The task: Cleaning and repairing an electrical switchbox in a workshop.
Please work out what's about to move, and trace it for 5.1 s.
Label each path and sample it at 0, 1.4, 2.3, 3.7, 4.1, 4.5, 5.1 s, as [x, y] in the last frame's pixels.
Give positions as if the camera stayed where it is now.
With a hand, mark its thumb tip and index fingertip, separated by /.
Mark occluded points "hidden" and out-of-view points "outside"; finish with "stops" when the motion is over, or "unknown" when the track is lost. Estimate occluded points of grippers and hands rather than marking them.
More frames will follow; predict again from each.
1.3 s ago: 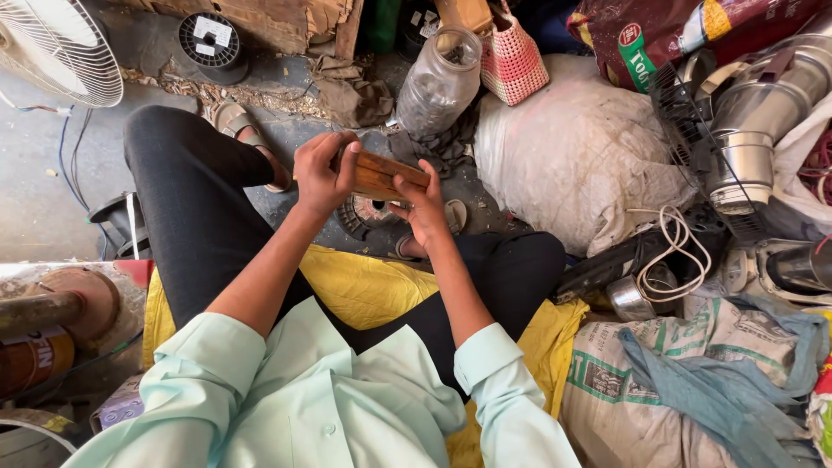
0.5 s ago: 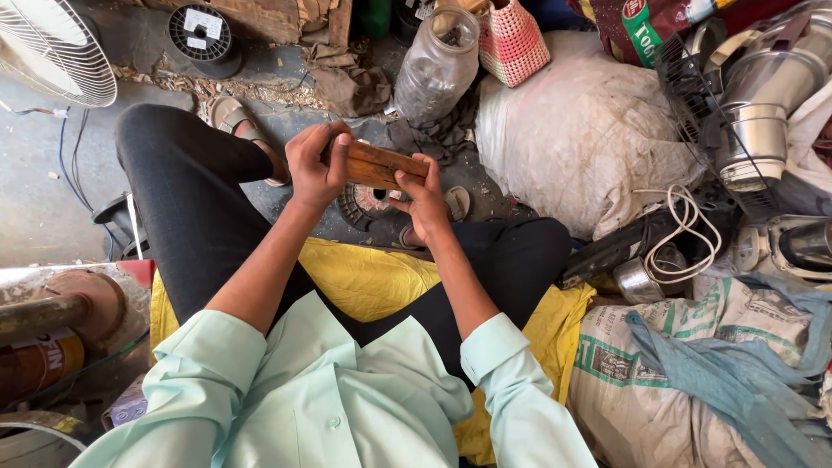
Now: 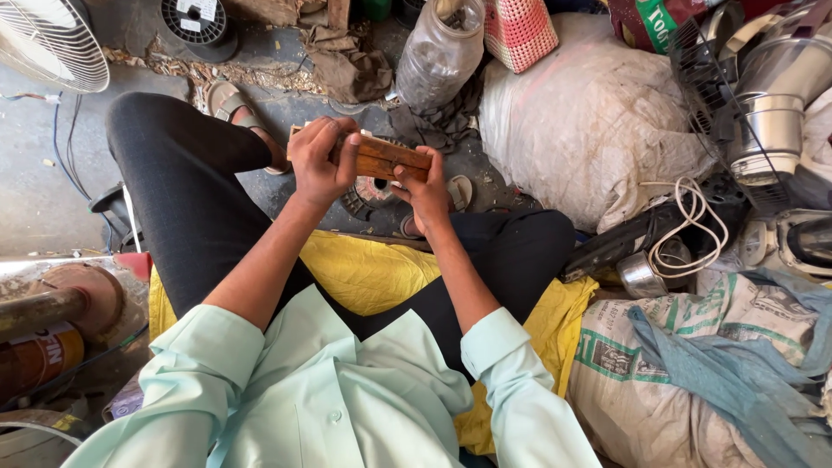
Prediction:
wooden switchbox with green face: [369, 155] [436, 170] [440, 183] [383, 143] [359, 167] [333, 192] [356, 104]
left hand: [357, 131]/[352, 130] [384, 205]/[402, 119] [402, 195]/[410, 131] [352, 135]/[378, 135] [318, 156]/[349, 148] [289, 202]/[320, 195] [311, 105]/[345, 94]
right hand: [399, 167]/[417, 150] [490, 160]/[463, 140] [521, 148]/[491, 134] [473, 154]/[442, 132] [472, 19]/[467, 15] [451, 42]/[452, 45] outside

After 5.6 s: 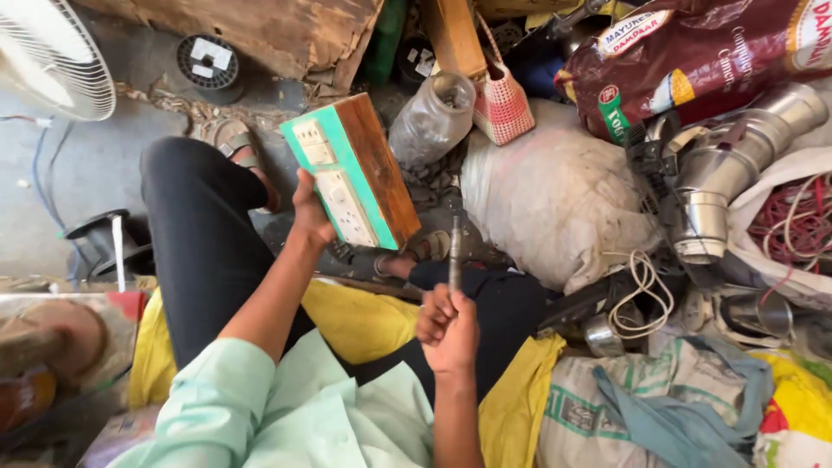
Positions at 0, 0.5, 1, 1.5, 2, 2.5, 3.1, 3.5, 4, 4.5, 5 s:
wooden switchbox with green face: [351, 173] [355, 181] [367, 189] [370, 199] [374, 196] [376, 211] [376, 199] [374, 199] [386, 204] [394, 196] [393, 197]
short metal rod: [455, 257] [448, 268] [497, 296] outside [599, 429] [527, 297] [507, 313] [431, 287] [431, 279] stops
left hand: [297, 172]/[348, 155] [304, 177]/[351, 158] [324, 183]/[364, 172] [325, 185]/[370, 173] [325, 185]/[368, 175] [326, 187]/[373, 180] [329, 187]/[371, 180] [328, 180]/[375, 172] [337, 180]/[384, 172] stops
right hand: [457, 300]/[451, 313] [445, 299]/[439, 308] [477, 325]/[462, 324] [547, 395]/[523, 377] [522, 363]/[513, 374] [504, 330]/[484, 333] [462, 329]/[449, 335] [443, 323]/[430, 329] [429, 307]/[421, 313] [437, 304]/[432, 327] [432, 305]/[424, 325]

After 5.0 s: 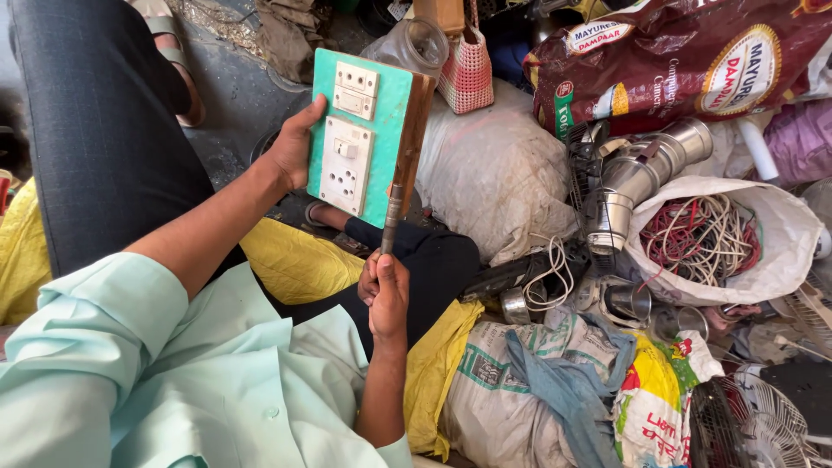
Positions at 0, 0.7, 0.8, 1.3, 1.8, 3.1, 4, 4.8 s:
wooden switchbox with green face: [368, 138] [362, 116] [364, 119] [362, 105] [358, 108] [406, 160] [358, 133] [337, 142]
short metal rod: [390, 225] [463, 267] [417, 235] [432, 201] [480, 202] [459, 231] [423, 238] [451, 226]
left hand: [319, 95]/[360, 106] [319, 93]/[365, 99] [319, 92]/[364, 98] [330, 93]/[359, 101] [323, 87]/[347, 97] [376, 183]/[383, 134] [317, 101]/[352, 104] [305, 83]/[358, 94]
right hand: [390, 256]/[374, 275] [432, 282]/[418, 280] [420, 268]/[408, 277] [428, 231]/[414, 252] [463, 207]/[445, 217] [465, 236]/[449, 249] [425, 267]/[409, 266] [444, 256]/[430, 243]

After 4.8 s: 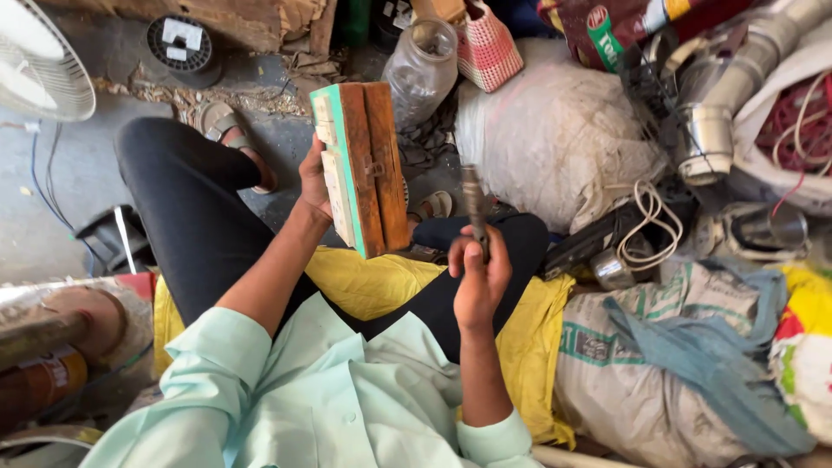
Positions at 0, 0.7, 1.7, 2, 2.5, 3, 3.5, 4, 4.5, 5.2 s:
wooden switchbox with green face: [359, 169] [375, 175] [365, 173] [365, 172] [370, 178] [382, 177] [406, 163] [422, 165] [422, 166] [430, 169]
short metal rod: [474, 211] [461, 161] [457, 164] hidden hidden hidden hidden hidden hidden hidden
left hand: [311, 132]/[364, 120] [329, 145]/[374, 139] [320, 150]/[364, 143] [322, 152]/[366, 143] [332, 152]/[363, 153] [344, 139]/[375, 151] [438, 219]/[403, 121] [438, 213]/[410, 116] [440, 215]/[404, 111] [433, 215]/[399, 113]
right hand: [473, 242]/[462, 233] [393, 205]/[433, 194] [414, 203]/[435, 193] [409, 202]/[433, 190] [416, 199]/[418, 164] [425, 203]/[398, 179] [418, 199]/[398, 183] [429, 198]/[411, 165] [432, 198]/[410, 167] [440, 205]/[433, 158]

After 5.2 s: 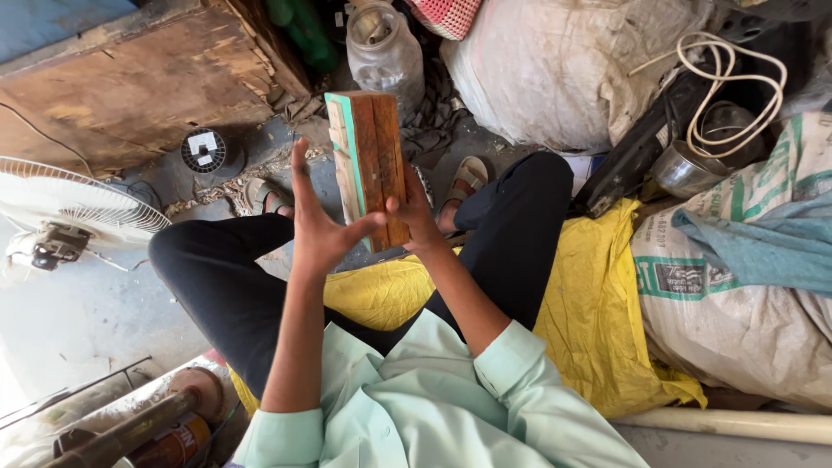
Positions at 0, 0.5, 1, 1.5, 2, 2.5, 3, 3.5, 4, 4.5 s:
wooden switchbox with green face: [367, 169] [370, 166] [369, 157] [359, 170] [356, 173] [340, 184] [345, 192] [347, 192] [358, 201] [348, 199]
left hand: [384, 213]/[296, 139] [374, 201]/[321, 138] [366, 197]/[305, 138] [345, 226]/[294, 149] [366, 244]/[319, 154] [353, 241]/[297, 169] [353, 251]/[313, 171] [291, 191]/[309, 180] [318, 195]/[318, 187] [304, 189]/[310, 183]
right hand: [392, 199]/[386, 150] [379, 223]/[395, 138] [371, 218]/[397, 140] [378, 221]/[387, 144] [375, 221]/[387, 140] [415, 168]/[431, 130] [395, 192]/[403, 151] [397, 180]/[408, 142] [391, 185]/[401, 142] [372, 192]/[393, 133]

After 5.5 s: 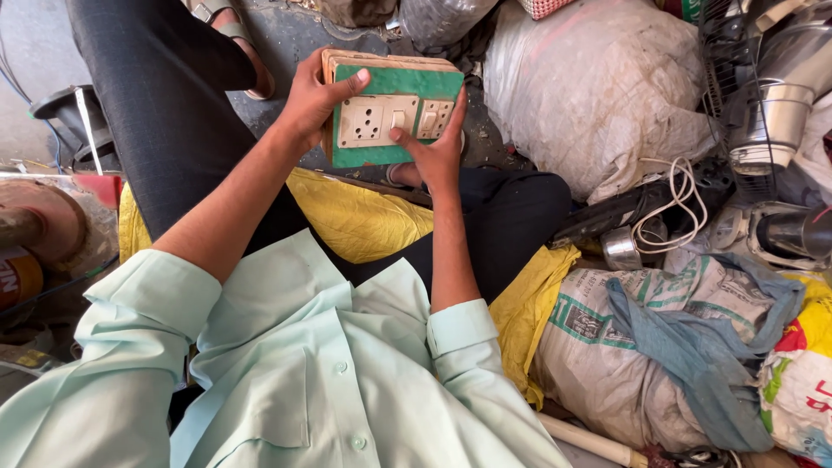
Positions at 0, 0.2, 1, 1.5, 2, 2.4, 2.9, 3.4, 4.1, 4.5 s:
wooden switchbox with green face: [391, 112] [391, 113] [393, 113] [390, 114] [391, 117] [391, 112] [399, 109] [405, 90] [307, 37] [322, 60]
left hand: [368, 77]/[356, 58] [370, 79]/[357, 59] [372, 85]/[359, 62] [368, 80]/[356, 63] [372, 82]/[359, 65] [348, 57]/[356, 60] [348, 62]/[360, 53] [373, 102]/[364, 56] [309, 58]/[263, 36] [328, 80]/[280, 62]
right hand: [392, 131]/[461, 82] [397, 124]/[461, 85] [399, 121]/[461, 90] [389, 136]/[457, 86] [398, 122]/[459, 94] [471, 108]/[465, 90] [466, 114]/[451, 95] [494, 111]/[465, 91] [401, 105]/[404, 96] outside

